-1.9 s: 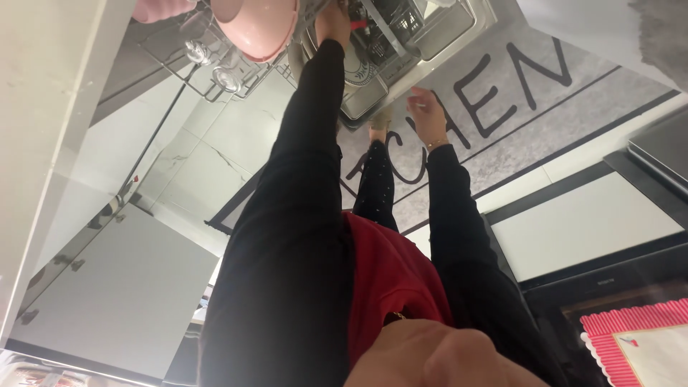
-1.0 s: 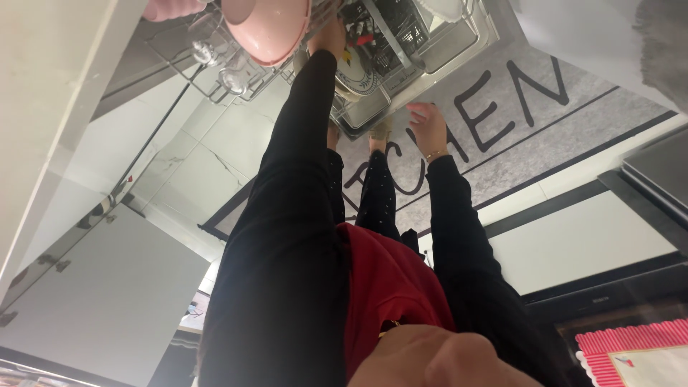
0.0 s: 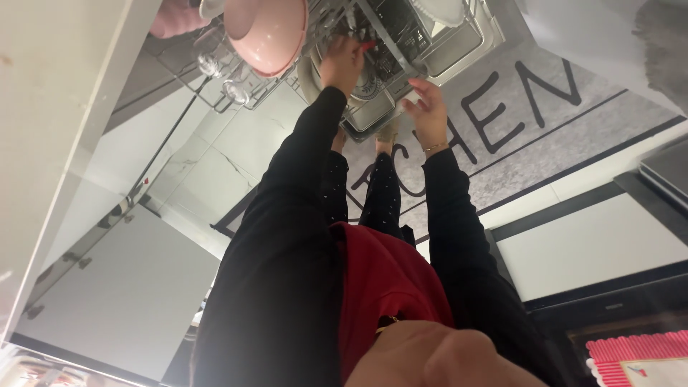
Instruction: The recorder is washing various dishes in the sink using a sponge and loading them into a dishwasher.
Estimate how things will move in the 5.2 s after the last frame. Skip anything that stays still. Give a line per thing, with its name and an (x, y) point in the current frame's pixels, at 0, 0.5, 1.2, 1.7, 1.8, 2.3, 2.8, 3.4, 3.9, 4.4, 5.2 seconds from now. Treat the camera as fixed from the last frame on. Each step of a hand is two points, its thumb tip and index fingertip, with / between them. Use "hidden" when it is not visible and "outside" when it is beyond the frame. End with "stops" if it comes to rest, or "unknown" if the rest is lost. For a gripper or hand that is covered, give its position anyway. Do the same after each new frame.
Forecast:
grey cabinet door: (124, 290) (124, 290) (124, 290) (124, 290) (124, 290) (124, 290) (124, 290) (124, 290) (124, 290) (124, 290) (145, 274)
left hand: (358, 48)/(354, 48) (350, 64)/(344, 44) (309, 178)/(303, 169) (249, 299)/(228, 295) (244, 329)/(224, 326) outside outside outside outside outside (169, 357)/(162, 365)
right hand: (401, 105)/(412, 84) (422, 114)/(422, 88) (408, 150)/(414, 119) (357, 203)/(343, 172) (333, 224)/(315, 195) (247, 359)/(227, 348) outside outside (42, 299)/(8, 305) (14, 254)/(4, 255) outside

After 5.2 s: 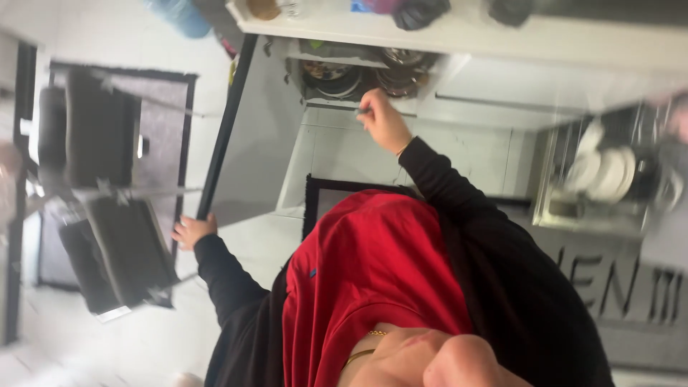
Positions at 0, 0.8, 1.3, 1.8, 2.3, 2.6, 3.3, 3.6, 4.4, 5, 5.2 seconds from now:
small metal utensil: (362, 111) (486, 176) (606, 248) outside (666, 185) (656, 187) hidden hidden hidden hidden hidden
grey cabinet door: (256, 134) (271, 127) (281, 80) (281, 80) (281, 80) hidden hidden hidden hidden hidden hidden
left hand: (215, 215)/(185, 215) (297, 186)/(285, 176) (573, 246)/(587, 231) (687, 218)/outside (653, 189)/(654, 185) (641, 190)/(641, 185) outside outside (452, 21)/(435, 12) (437, 34)/(432, 30) outside
right hand: (365, 115)/(370, 106) (473, 176)/(484, 170) (590, 249)/(598, 242) outside outside outside outside outside outside (687, 29)/outside outside

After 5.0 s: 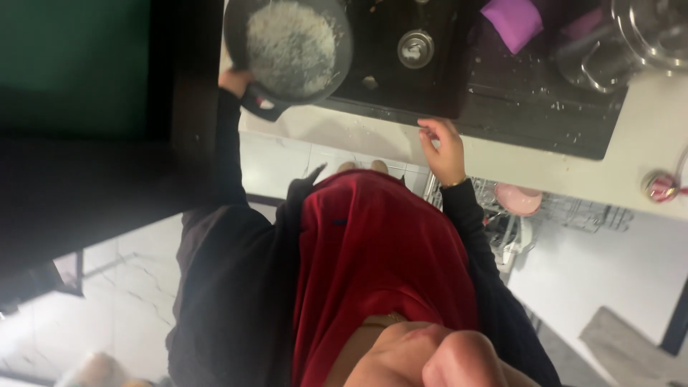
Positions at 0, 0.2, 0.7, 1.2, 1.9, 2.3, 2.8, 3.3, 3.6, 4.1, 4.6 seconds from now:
dark grey cooking pot: (288, 45) (299, 36) (368, 16) outside outside outside outside outside outside outside (340, 21)
clump of leftover rice: (290, 45) (304, 38) (389, 29) (408, 5) (411, 0) (416, 1) (400, 24) (402, 48) (400, 43) (404, 31) (412, 54)
left hand: (256, 79)/(256, 72) (256, 55)/(248, 53) (310, 39)/(296, 13) (325, 22)/outside (331, 18)/outside (336, 19)/outside (334, 37)/outside (351, 52)/outside (339, 51)/outside (329, 23)/outside (277, 52)/(260, 28)
right hand: (421, 136)/(420, 124) (427, 108)/(426, 96) (469, 47)/(453, 41) (427, 27)/(410, 29) (418, 27)/(408, 22) (412, 28)/(405, 28) (403, 35)/(387, 35) (409, 24)/(386, 23) (407, 19)/(385, 18) (407, 4)/(386, 11) (411, 36)/(400, 35)

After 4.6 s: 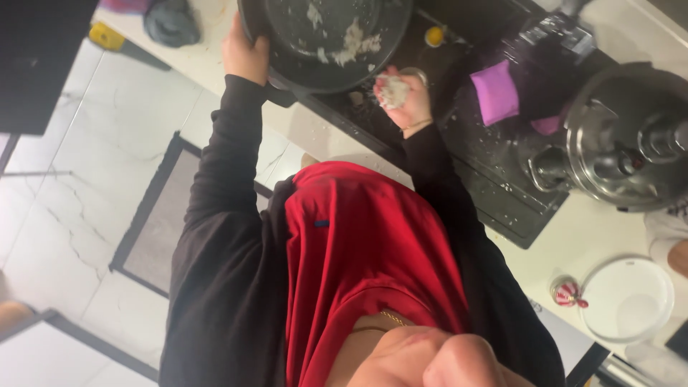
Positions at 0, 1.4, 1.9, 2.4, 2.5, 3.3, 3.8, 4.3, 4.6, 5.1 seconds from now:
dark grey cooking pot: (328, 32) (218, 39) (218, 39) (218, 39) (218, 39) (218, 39) (270, 45) (312, 38) (358, 44) (380, 52)
blue and red plastic waste bag: (127, 6) hidden outside outside outside outside outside stops
clump of leftover rice: (391, 91) hidden outside outside outside outside hidden hidden hidden hidden
left hand: (260, 35)/(249, 6) (173, 44)/(148, 24) outside (52, 10)/(42, 2) outside outside (242, 80)/(251, 78) (287, 68)/(293, 58) (307, 53)/(309, 30) (318, 54)/(320, 22)
right hand: (400, 75)/(391, 70) (382, 9)/outside outside outside outside outside (330, 67)/(337, 64) (361, 71)/(378, 62) (367, 42)/(365, 30) (382, 75)/(385, 70)

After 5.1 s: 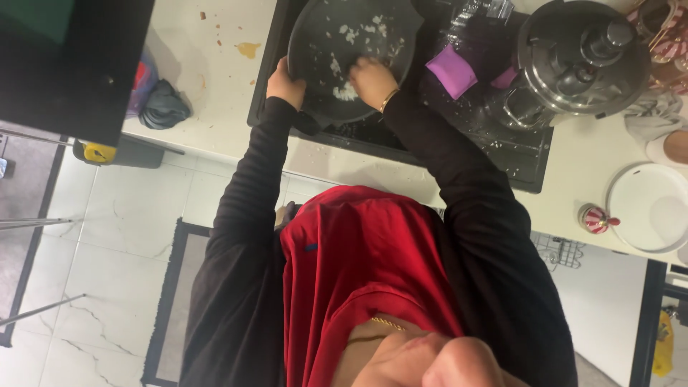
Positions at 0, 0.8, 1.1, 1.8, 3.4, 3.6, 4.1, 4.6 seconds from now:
dark grey cooking pot: (350, 59) (350, 68) (347, 69) (322, 71) (66, 21) (56, 25) stops
left hand: (298, 82)/(292, 57) (299, 84)/(291, 62) (295, 87)/(284, 61) (268, 88)/(257, 60) (12, 32)/(15, 36) (10, 33)/(8, 26) outside outside

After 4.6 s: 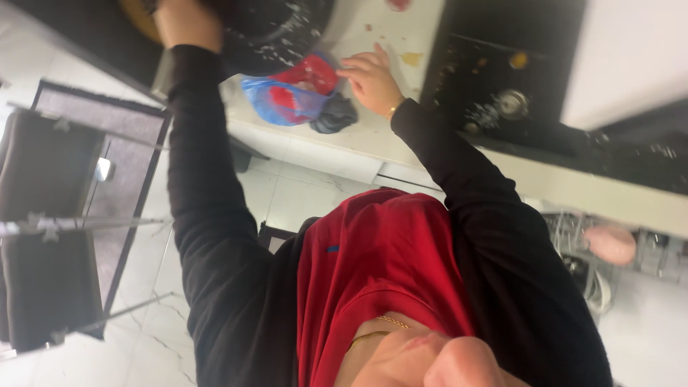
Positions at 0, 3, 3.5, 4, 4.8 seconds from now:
dark grey cooking pot: (269, 27) hidden (628, 31) (618, 32) (593, 22)
purple sponge: (619, 76) (619, 76) (573, 68) (529, 61) (622, 26)
left hand: (200, 3)/(197, 10) (532, 53)/(527, 53) (596, 124)/(608, 105) (513, 58)/(512, 43) (612, 40)/(623, 16)

